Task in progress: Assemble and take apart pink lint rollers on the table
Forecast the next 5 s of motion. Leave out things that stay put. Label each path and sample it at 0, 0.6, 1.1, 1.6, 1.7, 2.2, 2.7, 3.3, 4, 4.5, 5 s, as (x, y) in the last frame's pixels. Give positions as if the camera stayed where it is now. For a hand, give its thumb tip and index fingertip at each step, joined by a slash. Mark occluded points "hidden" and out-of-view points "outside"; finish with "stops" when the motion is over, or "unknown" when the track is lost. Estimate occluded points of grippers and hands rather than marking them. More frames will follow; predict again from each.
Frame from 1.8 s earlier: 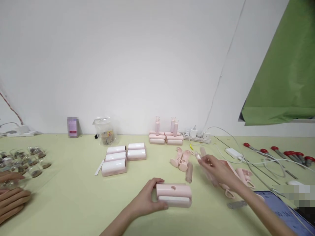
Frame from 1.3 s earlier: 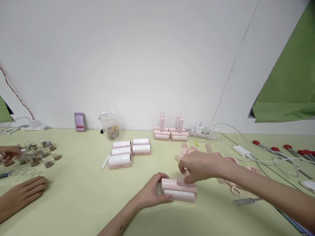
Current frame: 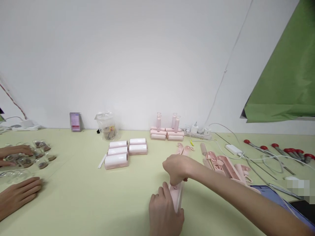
pink lint roller head with clear cover: (176, 195) (173, 198) (180, 202) (180, 201) (181, 201) (180, 198) (179, 197) (174, 196) (163, 148) (158, 141) (160, 139)
translucent pink handle tube: (174, 184) (175, 180) (175, 180) (175, 178) (175, 179) (174, 185) hidden hidden (165, 136) (157, 129) (160, 129)
pink handle cap with hanging loop: hidden hidden hidden (211, 153) (206, 149) (178, 169) (181, 166) (178, 168) (167, 124) (157, 122) (162, 120)
white sticky paper roll: (138, 148) (138, 148) (138, 148) (138, 148) (138, 148) (138, 148) (138, 148) (138, 148) (138, 148) (138, 148) (153, 159)
clear pink roller cover: (138, 153) (138, 153) (138, 153) (138, 153) (138, 153) (138, 153) (138, 153) (138, 153) (138, 153) (138, 153) (151, 159)
left hand: (179, 212)/(169, 189) (163, 211)/(165, 190) (198, 192)/(186, 163) (194, 174)/(180, 182) (189, 175)/(182, 183) (165, 157)/(178, 182) (178, 175)/(180, 188) (174, 168)/(174, 169) (144, 180)/(154, 154) unknown
right hand: (177, 182)/(182, 186) (196, 155)/(201, 160) (213, 159)/(211, 159) (213, 155)/(208, 151) (205, 152)/(198, 143) (174, 174)/(181, 172) (169, 172)/(166, 166) (166, 173)/(157, 172) (164, 125)/(164, 127) (151, 129)/(151, 124) unknown

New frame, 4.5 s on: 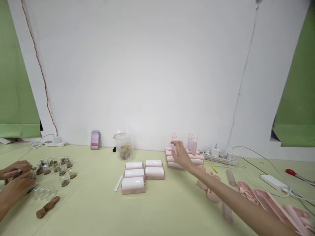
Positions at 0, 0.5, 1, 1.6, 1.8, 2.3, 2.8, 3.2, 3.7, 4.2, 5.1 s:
white sticky paper roll: (155, 172) (172, 185) (196, 203) (206, 189) (220, 202) outside outside (201, 215) (203, 218) (216, 234) (199, 227)
clear pink roller cover: (155, 177) (170, 185) (190, 196) (176, 189) (185, 193) stops
round pink roll end cap: hidden hidden hidden (200, 197) (206, 196) (183, 196) (199, 211) (187, 200) (198, 214) outside hidden
round pink roll end cap: hidden hidden hidden hidden (219, 212) outside outside hidden hidden hidden hidden

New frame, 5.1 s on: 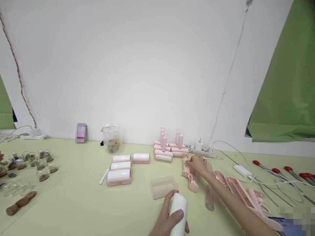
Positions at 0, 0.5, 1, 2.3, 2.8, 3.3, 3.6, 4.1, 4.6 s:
white sticky paper roll: (178, 214) (164, 201) (164, 203) hidden (164, 208) (178, 225) (181, 223) (181, 222) (183, 234)
round pink roll end cap: hidden hidden outside (171, 231) (170, 230) outside hidden hidden hidden
pink roller frame: (195, 183) (194, 189) (200, 224) outside (189, 225) (192, 231) (193, 228) (194, 223) outside
left hand: (180, 208)/(176, 193) (162, 187)/(155, 180) (163, 189)/(155, 181) unknown

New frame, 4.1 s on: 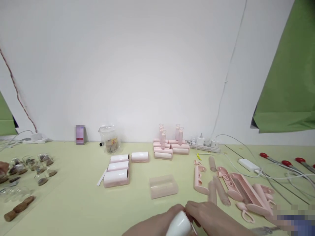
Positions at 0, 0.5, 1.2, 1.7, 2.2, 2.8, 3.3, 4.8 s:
white sticky paper roll: (179, 225) outside (178, 222) (176, 187) (165, 210) (174, 217) (174, 218) (176, 224)
clear pink roller cover: (163, 186) (163, 186) (163, 186) (171, 202) (167, 216) (174, 223) (174, 224) (178, 230)
pink roller frame: (192, 228) outside (192, 222) (174, 175) (164, 202) (173, 207) (174, 207) (175, 212)
translucent pink handle tube: (213, 193) (213, 193) (213, 193) (213, 193) (213, 193) (209, 194) (178, 193) (175, 196)
left hand: outside/(186, 217) outside/(192, 229) outside/(181, 201) (161, 208)/(156, 182) (162, 220)/(161, 196) (163, 226)/(167, 200) (164, 228)/(163, 197) (174, 192)/(162, 155)
right hand: (191, 231)/(192, 230) outside (194, 228)/(185, 209) (174, 174)/(170, 165) (161, 206)/(157, 196) (214, 207)/(212, 209) (186, 183)/(185, 182) (211, 170)/(208, 172)

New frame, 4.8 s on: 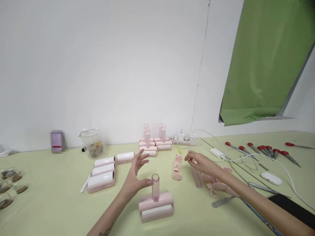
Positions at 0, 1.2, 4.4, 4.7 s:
white sticky paper roll: (157, 210) (159, 211) (166, 152) (166, 152)
clear pink roller cover: (157, 216) (159, 217) (166, 155) (166, 155)
pink roller frame: (156, 201) (161, 202) (166, 148) (166, 148)
translucent pink handle tube: (156, 187) (158, 189) (165, 139) (165, 139)
pink handle cap with hanging loop: hidden (158, 171) (166, 131) (166, 131)
white sticky paper roll: (101, 180) (101, 180) (107, 195) (126, 198)
clear pink roller cover: (102, 187) (102, 187) (110, 202) (127, 209)
left hand: (154, 184)/(145, 153) (154, 177)/(164, 189) (102, 206)/(107, 189) (126, 199)/(120, 188)
right hand: (188, 161)/(186, 163) (152, 171)/(161, 173) unknown

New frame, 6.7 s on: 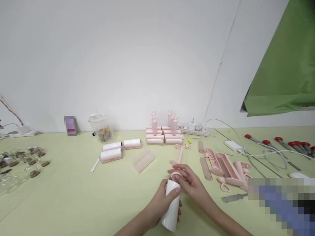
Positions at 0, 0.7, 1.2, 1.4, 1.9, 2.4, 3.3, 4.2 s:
white sticky paper roll: (171, 205) (162, 188) (162, 187) (161, 186) (161, 187) (150, 177) hidden (161, 190)
round pink roll end cap: (177, 177) (157, 169) (156, 171) (156, 171) (158, 167) hidden hidden hidden
round pink roll end cap: hidden (186, 212) (178, 195) (166, 200) (164, 205) (153, 192) hidden hidden
pink roller frame: (179, 156) (179, 156) (179, 156) (179, 156) (179, 156) (176, 157) (174, 197) (173, 192)
left hand: (179, 186)/(176, 184) (160, 171)/(160, 170) unknown
right hand: (177, 172)/(174, 167) (181, 176)/(177, 168) (181, 204)/(173, 201) (172, 200)/(161, 197) (164, 205)/(156, 192) (176, 149)/(181, 154) (167, 182)/(171, 185) (178, 187)/(176, 185)

